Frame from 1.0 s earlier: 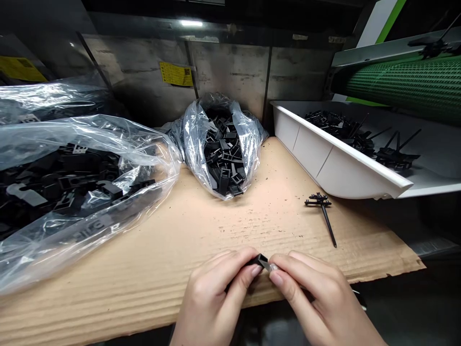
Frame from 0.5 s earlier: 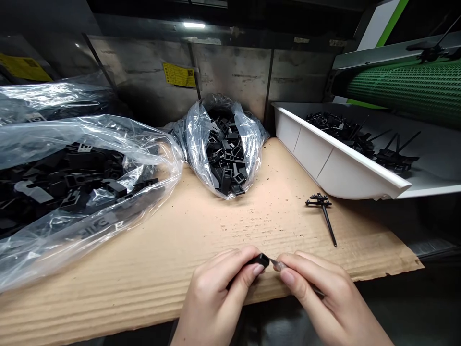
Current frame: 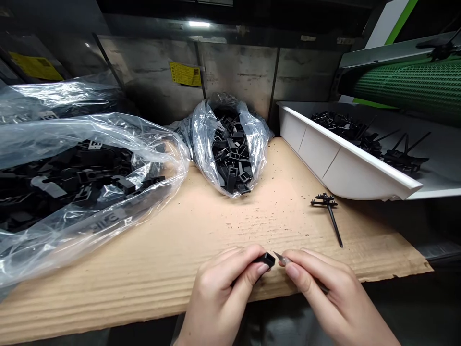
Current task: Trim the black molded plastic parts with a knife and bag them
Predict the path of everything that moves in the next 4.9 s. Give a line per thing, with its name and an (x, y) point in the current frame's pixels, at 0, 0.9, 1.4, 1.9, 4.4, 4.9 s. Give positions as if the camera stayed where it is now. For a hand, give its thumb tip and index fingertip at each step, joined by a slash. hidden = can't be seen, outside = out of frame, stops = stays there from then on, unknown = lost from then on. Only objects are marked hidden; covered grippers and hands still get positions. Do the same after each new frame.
small black plastic part: (267, 259) (260, 277) (261, 274) (262, 277) hidden hidden
slim trimming knife: (285, 261) (278, 275) (278, 277) (282, 257) outside outside
black sprue with molded parts attached: hidden hidden hidden hidden outside (372, 117)
left hand: (261, 262)/(275, 258) (256, 260)/(267, 284) (252, 263)/(270, 271) (253, 267)/(272, 280) unknown
right hand: (289, 266)/(286, 285) (281, 283)/(273, 303) (285, 281)/(268, 287) (284, 264)/(276, 279) outside/(442, 119) (398, 4)/outside

